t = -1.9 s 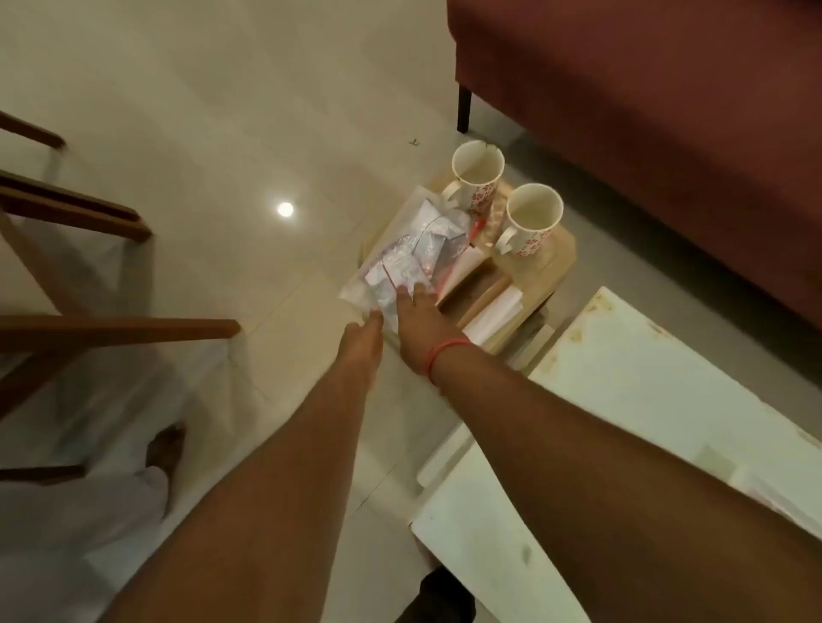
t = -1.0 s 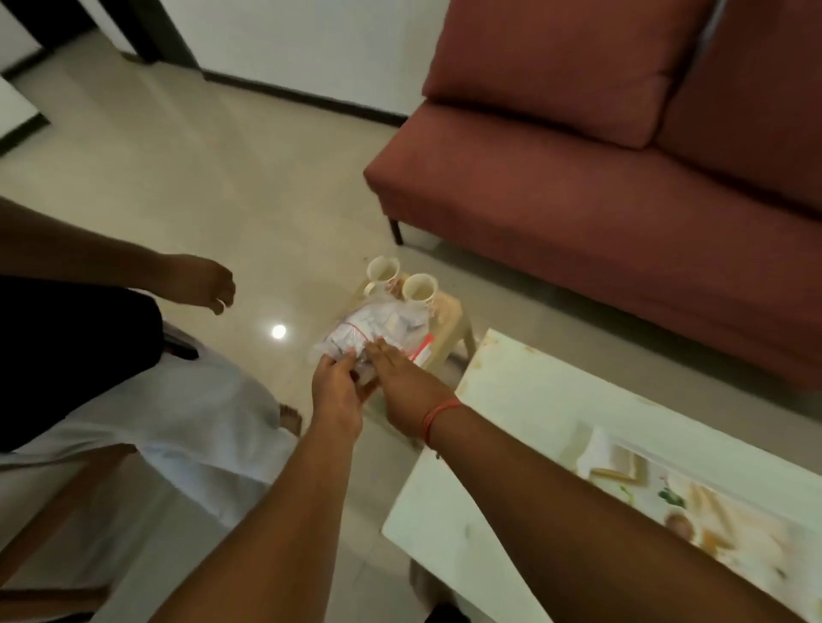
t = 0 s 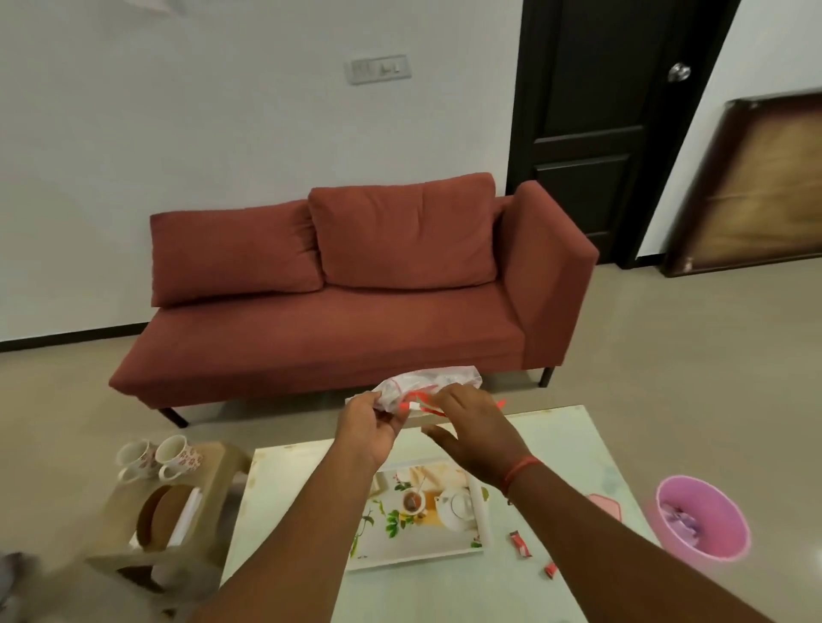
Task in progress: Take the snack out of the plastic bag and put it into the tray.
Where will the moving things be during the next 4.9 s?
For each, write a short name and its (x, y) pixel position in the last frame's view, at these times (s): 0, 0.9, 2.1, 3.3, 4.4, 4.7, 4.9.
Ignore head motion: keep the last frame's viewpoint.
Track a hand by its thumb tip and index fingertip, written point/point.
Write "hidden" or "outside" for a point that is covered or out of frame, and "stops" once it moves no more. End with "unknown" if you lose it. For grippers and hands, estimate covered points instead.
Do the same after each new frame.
clear plastic bag with red zip: (426, 388) (410, 443) (376, 380) (361, 367) (385, 391) (382, 382) (385, 387)
left hand: (387, 398)/(396, 392) (349, 350)/(353, 342) (341, 307)/(346, 315) (310, 299)/(315, 305) (335, 306)/(338, 310) stops
right hand: (426, 425)/(424, 399) (389, 351)/(387, 355) (393, 318)/(394, 317) (422, 316)/(416, 312) (382, 332)/(390, 359) (380, 344)/(385, 359) (376, 347)/(379, 353)

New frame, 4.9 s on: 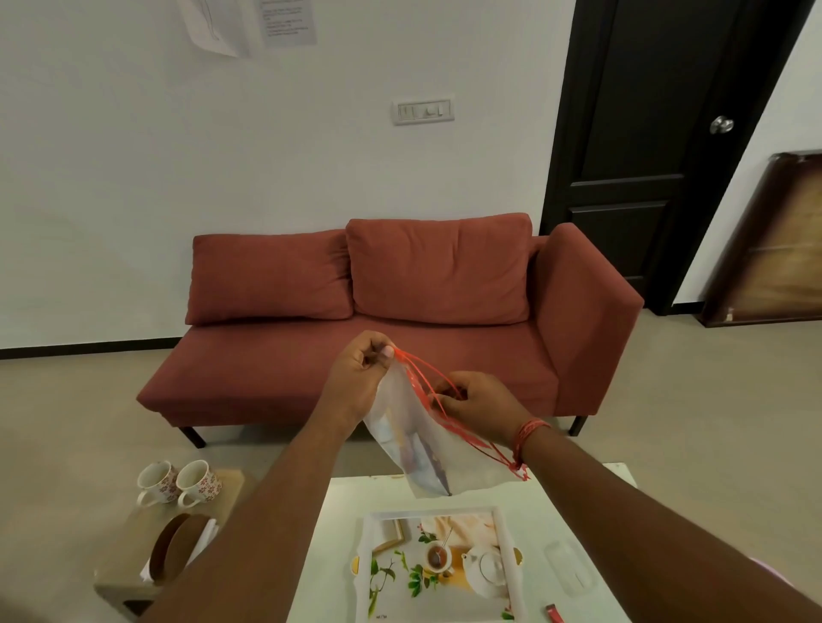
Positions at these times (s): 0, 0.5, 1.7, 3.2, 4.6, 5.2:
clear plastic bag with red zip: (434, 439) (447, 460) (424, 438) (507, 451) (459, 482) (455, 495)
left hand: (390, 351)/(394, 354) (402, 356)/(407, 359) (376, 397)/(381, 395) (457, 402)/(472, 403) (428, 417)/(434, 418) (400, 443)/(414, 443)
right hand: (428, 396)/(432, 403) (426, 376)/(435, 398) (472, 366)/(476, 382) (451, 491)/(453, 437) (464, 458)/(458, 455) (466, 451)/(450, 424)

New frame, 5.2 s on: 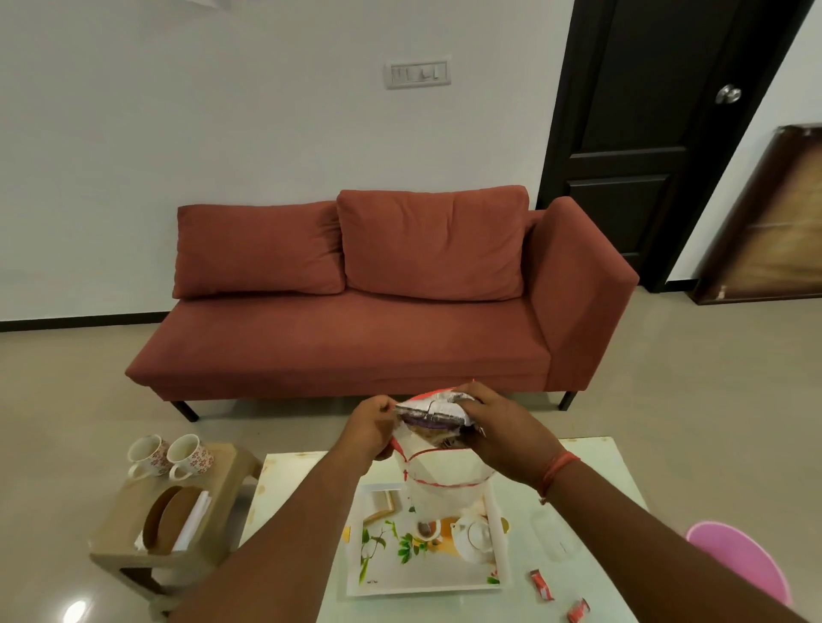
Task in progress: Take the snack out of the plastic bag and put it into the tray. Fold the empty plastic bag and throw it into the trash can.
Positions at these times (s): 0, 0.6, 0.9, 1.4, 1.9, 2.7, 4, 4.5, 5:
clear plastic bag with red zip: (444, 470) (402, 450) (390, 489) (374, 538) (377, 535) (381, 394) (439, 461) (438, 419) (427, 396)
salted peanuts packet: (434, 415) (489, 360) (474, 440) (459, 523) (462, 507) stops
red and yellow aloo bhujia packet: (439, 435) (445, 373) (447, 456) (443, 549) (455, 550) stops
left hand: (390, 419)/(405, 419) (366, 431)/(374, 439) (355, 477)/(361, 485) (345, 536)/(352, 542) (346, 534)/(355, 533) (374, 411)/(379, 411) (433, 368)/(427, 365) (356, 359)/(354, 360) (335, 319)/(337, 331)
right hand: (456, 427)/(441, 400) (484, 368)/(475, 361) (472, 446)/(464, 450) (452, 528)/(453, 540) (468, 527)/(478, 526) (444, 454)/(436, 446) (467, 362)/(463, 366) (523, 328)/(512, 330) (529, 301)/(521, 306)

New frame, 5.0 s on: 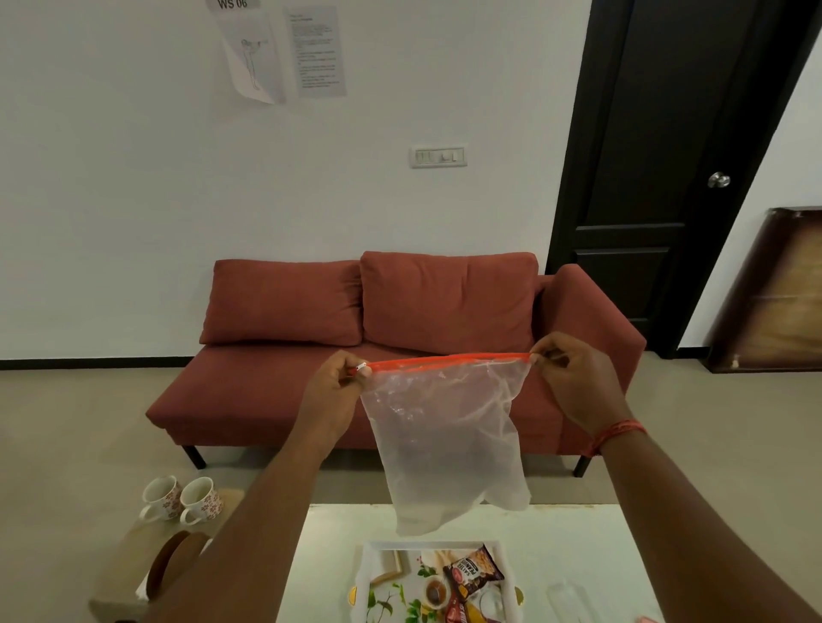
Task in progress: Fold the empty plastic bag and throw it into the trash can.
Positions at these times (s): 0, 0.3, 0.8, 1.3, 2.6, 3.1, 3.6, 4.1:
clear plastic bag with red zip: (447, 437) (436, 419) (454, 380) (456, 389) (447, 413) (459, 388) (447, 382) (447, 382)
left hand: (368, 363)/(369, 373) (363, 327)/(368, 332) (396, 330)/(399, 347) (391, 351)/(399, 363) (383, 347)/(383, 357) (397, 321)/(376, 317) (438, 356)/(443, 366) (431, 357)/(460, 372)
right hand: (537, 355)/(530, 358) (508, 350)/(515, 328) (489, 346)/(490, 349) (502, 327)/(509, 336) (493, 361)/(500, 349) (475, 352)/(475, 355) (471, 352)/(457, 350) (471, 360)/(458, 356)

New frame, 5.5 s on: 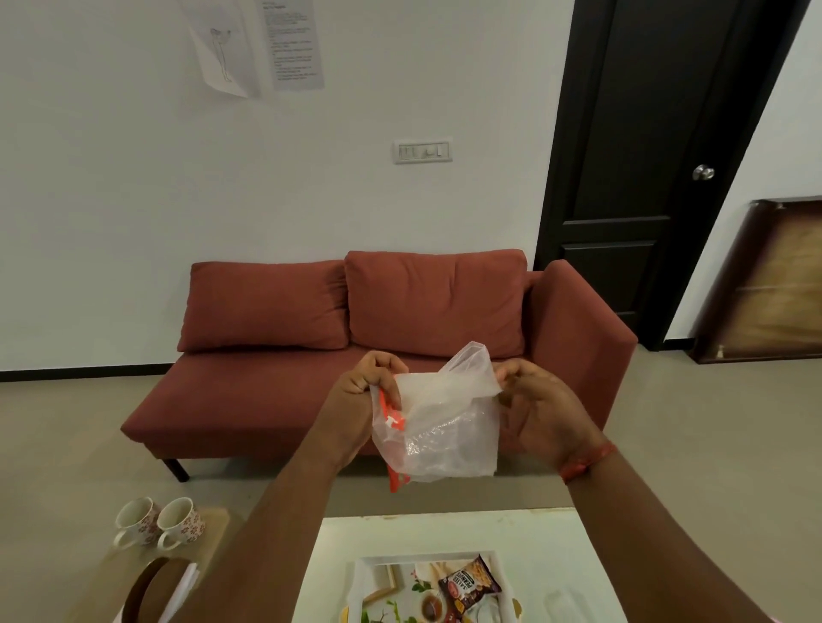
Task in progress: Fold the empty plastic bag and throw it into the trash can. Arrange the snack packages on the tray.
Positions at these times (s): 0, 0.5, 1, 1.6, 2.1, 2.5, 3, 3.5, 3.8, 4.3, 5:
clear plastic bag with red zip: (437, 421) (432, 415) (435, 401) (437, 390) (511, 449) (652, 522) outside outside outside outside outside
left hand: (386, 394)/(398, 408) (372, 382)/(400, 390) (383, 360)/(413, 376) (409, 398)/(389, 366) (497, 457)/(491, 438) (660, 528)/(648, 504) outside/(747, 613) outside/(714, 621) outside/(712, 621) (663, 612)/(646, 600) outside
right hand: (499, 381)/(493, 385) (452, 429)/(447, 378) (463, 402)/(457, 354) (460, 392)/(478, 348) (532, 467)/(566, 415) (725, 544)/(741, 511) outside outside outside outside outside/(491, 609)

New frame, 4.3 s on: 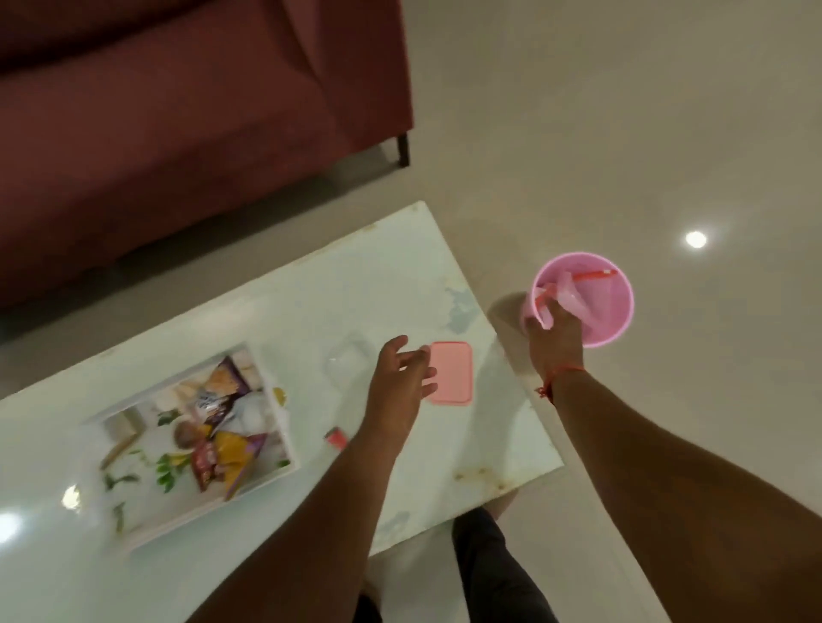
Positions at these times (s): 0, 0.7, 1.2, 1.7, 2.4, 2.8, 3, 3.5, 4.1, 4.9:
salted peanuts packet: (218, 390) (218, 390) (220, 395) (200, 409) (218, 391) (234, 372) (237, 371) (221, 385) stops
red and yellow aloo bhujia packet: (225, 459) (225, 459) (225, 459) (225, 459) (225, 459) (225, 459) (225, 459) (227, 459) (234, 466) (216, 480)
left hand: (425, 356)/(412, 342) (126, 525)/(121, 506) (159, 478)/(162, 452) (162, 417)/(153, 387) (208, 399)/(206, 415) (232, 406)/(207, 370) (231, 402)/(207, 368) (197, 490)/(201, 486) (202, 504)/(201, 475) (172, 483)/(183, 475)
right hand: (524, 320)/(534, 307) (209, 468)/(223, 430) (219, 390)/(252, 382) (221, 393)/(198, 374) (226, 380)/(228, 358) (254, 352)/(249, 336) (256, 349)/(255, 333) (231, 451)/(244, 436) (250, 454)/(248, 442) (243, 494)/(267, 461)

